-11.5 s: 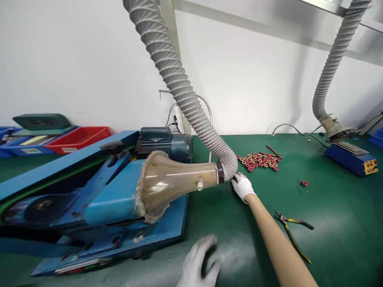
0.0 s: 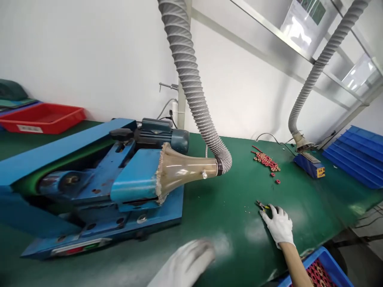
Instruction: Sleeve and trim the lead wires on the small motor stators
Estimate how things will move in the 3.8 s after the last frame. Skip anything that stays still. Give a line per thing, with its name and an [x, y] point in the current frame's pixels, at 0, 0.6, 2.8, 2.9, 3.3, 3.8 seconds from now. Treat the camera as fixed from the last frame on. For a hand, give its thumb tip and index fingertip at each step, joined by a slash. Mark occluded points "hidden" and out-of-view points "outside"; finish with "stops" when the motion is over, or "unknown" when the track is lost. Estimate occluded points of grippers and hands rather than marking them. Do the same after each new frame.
yellow-handled wire cutters: [264, 208] [296, 207] hidden hidden hidden hidden
left hand: [210, 280]/[217, 249] [270, 216]/[254, 197] outside outside outside/[104, 283] outside/[103, 281]
right hand: [265, 212]/[271, 205] [294, 207]/[301, 211] unknown

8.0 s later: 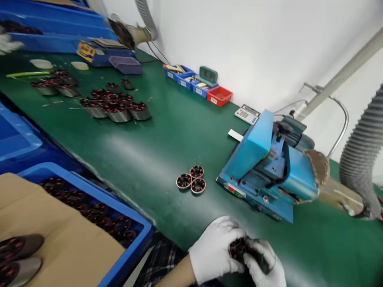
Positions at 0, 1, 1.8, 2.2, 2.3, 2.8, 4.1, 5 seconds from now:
copper-wound motor stator: [238, 249] [245, 256] [244, 256] [243, 255] [244, 256] [243, 255] hidden [255, 266]
left hand: [246, 273]/[245, 241] [250, 285]/[255, 234] [250, 279]/[255, 235] [248, 272]/[254, 231] [249, 273]/[254, 235] [234, 268]/[230, 263] [250, 270]/[255, 273] [250, 270]/[256, 267]
right hand: [250, 256]/[249, 252] [265, 246]/[262, 248] [258, 251]/[255, 257] [253, 253]/[250, 252] [255, 252]/[251, 256] [258, 252]/[253, 257] [282, 260]/[275, 266] [262, 277]/[255, 268]

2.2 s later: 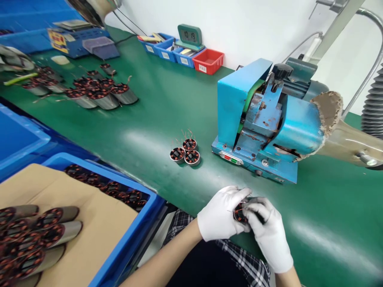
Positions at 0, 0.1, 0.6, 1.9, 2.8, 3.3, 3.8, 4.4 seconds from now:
copper-wound motor stator: [241, 212] [242, 213] [242, 213] hidden [254, 221] [240, 216] [253, 228] [259, 224]
left hand: [248, 226]/[252, 192] [248, 227]/[251, 195] [233, 223]/[227, 219] [249, 224]/[254, 226] [249, 224]/[255, 222] [239, 240]/[252, 206] [260, 237]/[262, 218] [263, 254]/[282, 250]
right hand: [251, 210]/[248, 209] [252, 210]/[249, 213] [257, 209]/[253, 214] [281, 215]/[275, 220] [261, 229]/[254, 223] [255, 227]/[249, 221] [277, 237]/[265, 235] [287, 242]/[273, 236]

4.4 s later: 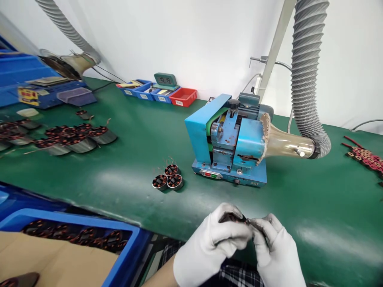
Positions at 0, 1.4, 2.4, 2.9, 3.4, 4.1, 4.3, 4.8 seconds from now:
yellow-handled wire cutters: hidden hidden outside [296, 212] [272, 212] [246, 244] [243, 249] [249, 241]
copper-wound motor stator: [232, 220] [228, 219] [223, 224] [220, 226] hidden hidden hidden hidden
left hand: [236, 242]/[247, 231] [231, 231]/[233, 211] unknown
right hand: [254, 227]/[247, 228] [247, 218]/[239, 221] outside [315, 236]/[311, 229] [268, 215]/[279, 208] [240, 250]/[241, 245] [237, 250]/[236, 253] [246, 242]/[241, 237]

